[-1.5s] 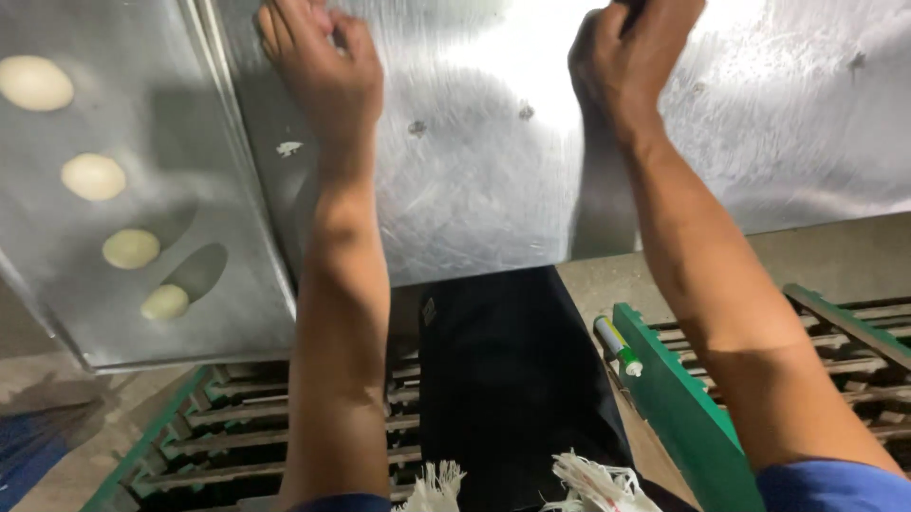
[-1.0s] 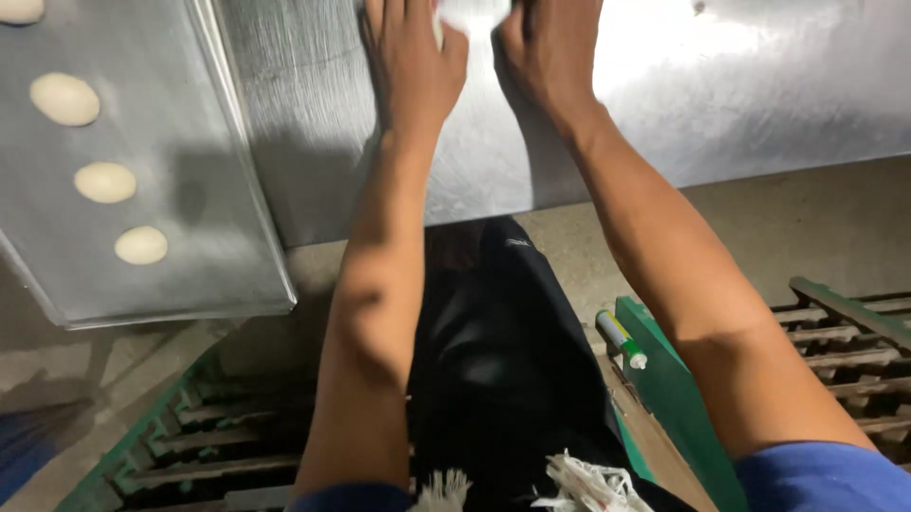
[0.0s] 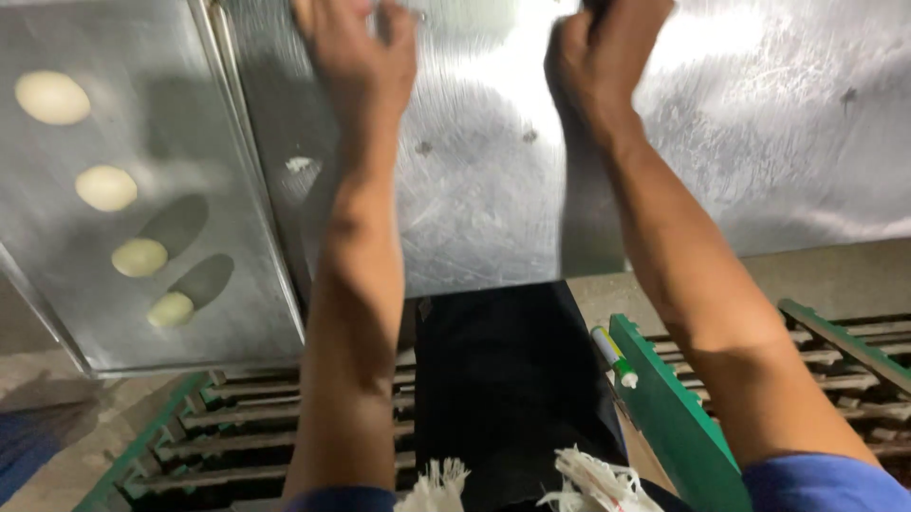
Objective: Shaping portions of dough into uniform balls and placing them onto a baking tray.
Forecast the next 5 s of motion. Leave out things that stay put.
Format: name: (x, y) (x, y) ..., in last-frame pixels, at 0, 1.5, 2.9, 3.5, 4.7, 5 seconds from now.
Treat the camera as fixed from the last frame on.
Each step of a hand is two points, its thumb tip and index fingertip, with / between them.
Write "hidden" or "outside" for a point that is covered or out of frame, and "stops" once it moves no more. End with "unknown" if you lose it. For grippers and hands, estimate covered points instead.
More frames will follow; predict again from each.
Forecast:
dough ball: (367, 28) (437, 122) outside outside outside outside
dough ball: hidden (562, 97) (71, 202) outside stops
dough portion: hidden hidden hidden hidden (432, 124) (448, 98)
dough portion: hidden hidden hidden hidden (499, 140) (566, 137)
rough dough lump: hidden hidden hidden hidden (521, 138) (574, 129)
left hand: (388, 6)/(367, 3) (448, 105)/(438, 74) (38, 185)/outside (116, 164)/(29, 125) (447, 145)/(418, 99) (514, 152)/(522, 85)
right hand: (586, 26)/(594, 3) (534, 96)/(539, 69) (208, 197)/(200, 145) (371, 131)/(385, 90) (531, 173)/(527, 127) (593, 154)/(599, 97)

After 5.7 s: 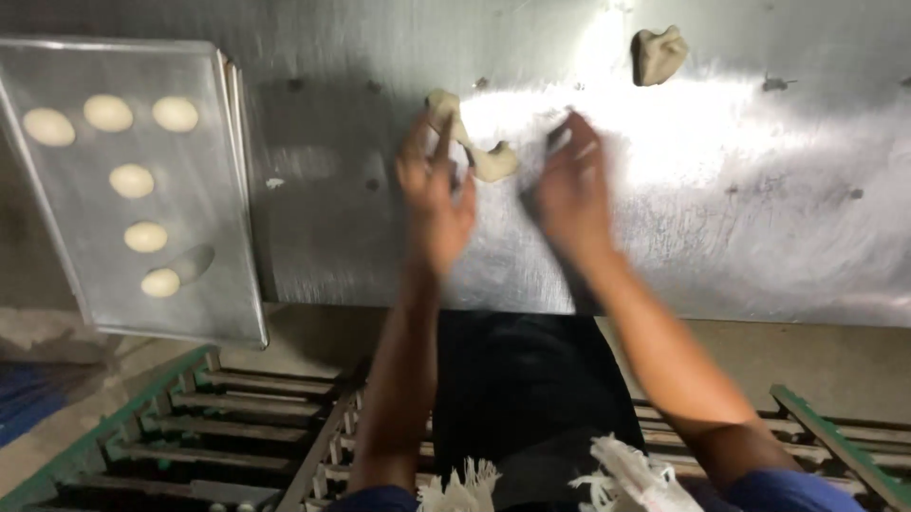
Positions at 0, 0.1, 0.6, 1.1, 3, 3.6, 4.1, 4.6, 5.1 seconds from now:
dough portion: (444, 111) (447, 121) (403, 237) hidden hidden (510, 198) (454, 150) (486, 179) (517, 207)
dough portion: (494, 162) (494, 174) (615, 252) (665, 182) hidden hidden hidden hidden hidden
left hand: (473, 176)/(462, 122) (456, 165)/(458, 119) (419, 242)/(406, 232) (503, 139)/(482, 123) unknown
right hand: (549, 159)/(579, 112) (471, 201)/(498, 148) (611, 240)/(600, 234) (641, 188)/(649, 173) unknown

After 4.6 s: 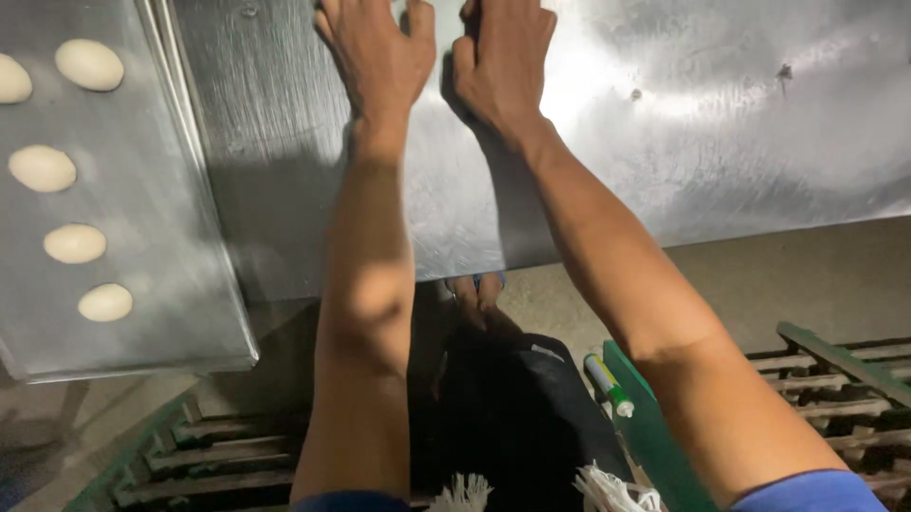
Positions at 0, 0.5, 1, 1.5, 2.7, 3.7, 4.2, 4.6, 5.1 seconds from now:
dough portion: (341, 138) (389, 172) hidden hidden (366, 67) (354, 130) (336, 186) (313, 225) outside
dough portion: hidden hidden hidden hidden hidden hidden (467, 118) (461, 179) (232, 255)
left hand: outside (397, 170)/(388, 152) (306, 49)/(289, 49) unknown
right hand: (471, 36)/(477, 12) (577, 137)/(581, 122) (573, 64)/(581, 37) (466, 66)/(465, 45) (507, 36)/(511, 47) (465, 96)/(461, 77) (470, 139)/(458, 125) (444, 205)/(432, 169) (223, 273)/(206, 237)

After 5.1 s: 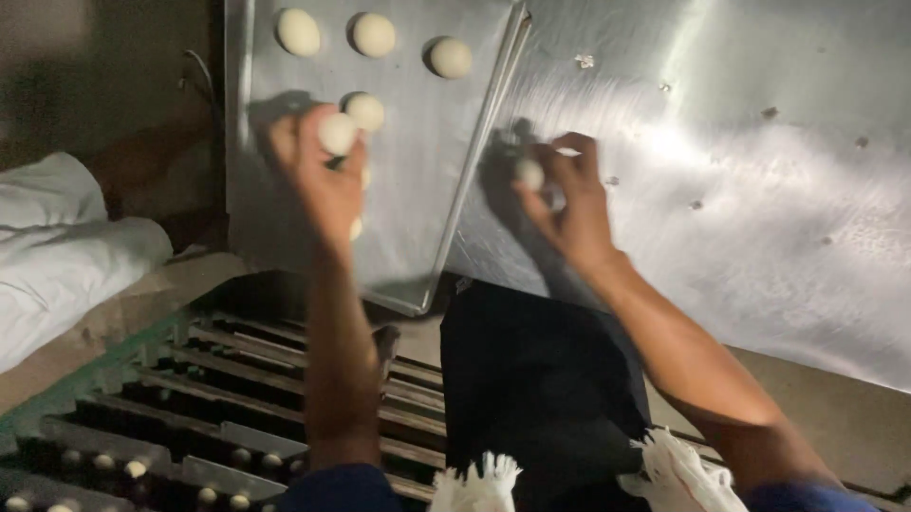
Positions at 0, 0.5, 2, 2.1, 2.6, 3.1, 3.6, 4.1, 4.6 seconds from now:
dough portion: (336, 134) (310, 68) (395, 89) (402, 88) (411, 97) (411, 97) hidden hidden hidden
dough portion: (530, 175) (442, 100) (525, 79) (530, 78) (539, 83) (539, 83) hidden hidden hidden
left hand: (367, 141)/(339, 109) (334, 76)/(309, 39) (417, 99)/(392, 62) (428, 108)/(395, 50) (419, 122)/(404, 56) (618, 223)/(639, 183) (632, 221)/(642, 204) (476, 169)/(477, 155) (623, 258)/(618, 237)
right hand: (526, 185)/(540, 152) (426, 117)/(439, 73) (508, 95)/(526, 53) (509, 101)/(532, 52) (648, 157)/(660, 132) (700, 238)/(712, 213) outside (894, 267)/outside (874, 264)/(905, 251)

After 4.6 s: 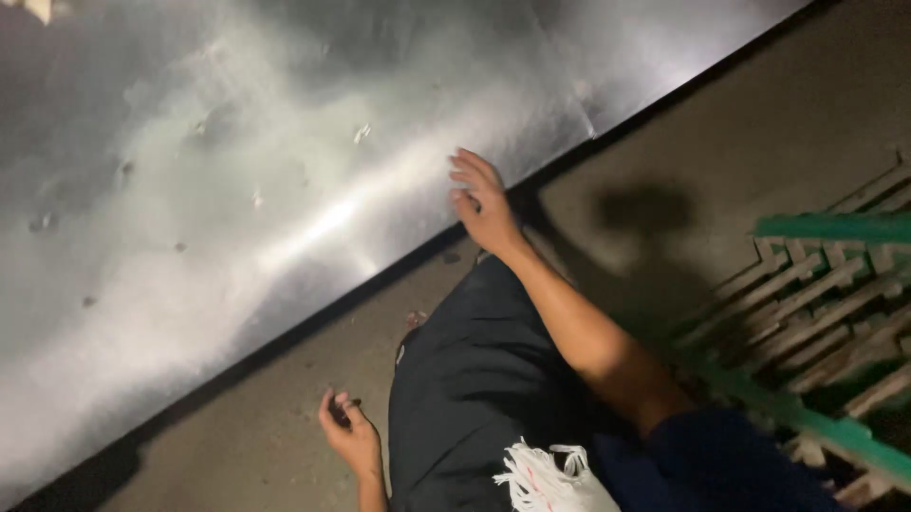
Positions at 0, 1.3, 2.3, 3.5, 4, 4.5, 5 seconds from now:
large clump of dough pieces: hidden outside outside (439, 175) (148, 331) outside outside
small clump of dough pieces: hidden (365, 14) (365, 14) (365, 14) (365, 14) (365, 14) (357, 36)
left hand: (344, 399)/(327, 389) (502, 6)/outside (490, 3)/outside (460, 212)/(397, 205) (84, 386)/(44, 415) (333, 244)/(309, 215) (336, 9)/(292, 2)
right hand: (455, 191)/(453, 160) outside outside (454, 142)/(429, 157) (203, 228)/(205, 217) (447, 204)/(437, 222) (400, 30)/(395, 39)

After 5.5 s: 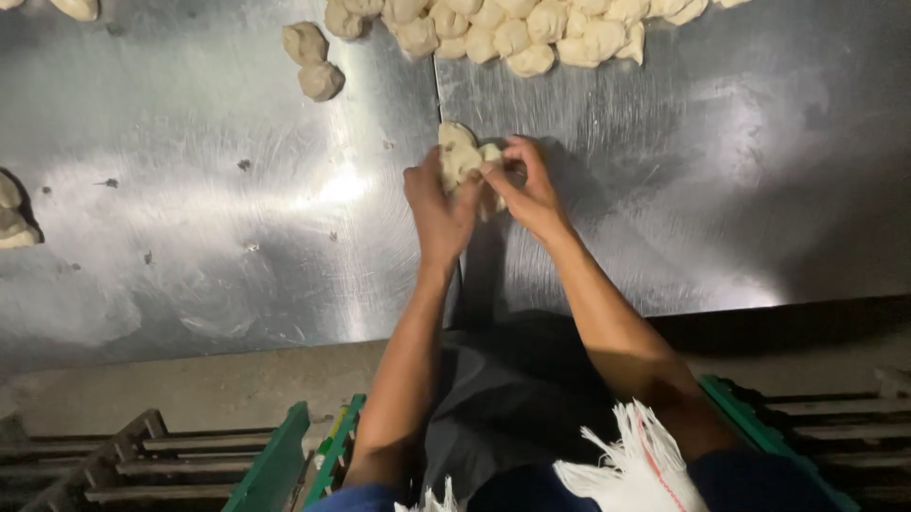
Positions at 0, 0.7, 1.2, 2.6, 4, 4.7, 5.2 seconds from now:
small clump of dough pieces: (467, 164) (492, 286) (7, 299) outside stops
small dough piece: hidden hidden hidden (332, 242) (311, 425) (194, 458) hidden
small dough piece: hidden hidden hidden (367, 221) hidden (215, 345) (256, 314)
left hand: (471, 178)/(441, 156) (498, 276)/(468, 243) (100, 268)/(19, 273) (336, 248)/(319, 228) (307, 432)/(306, 414) (190, 447)/(193, 449) (151, 328)/(133, 330)
right hand: (489, 171)/(501, 154) (514, 237)/(510, 223) (182, 222)/(185, 207) (367, 233)/(368, 209) unknown

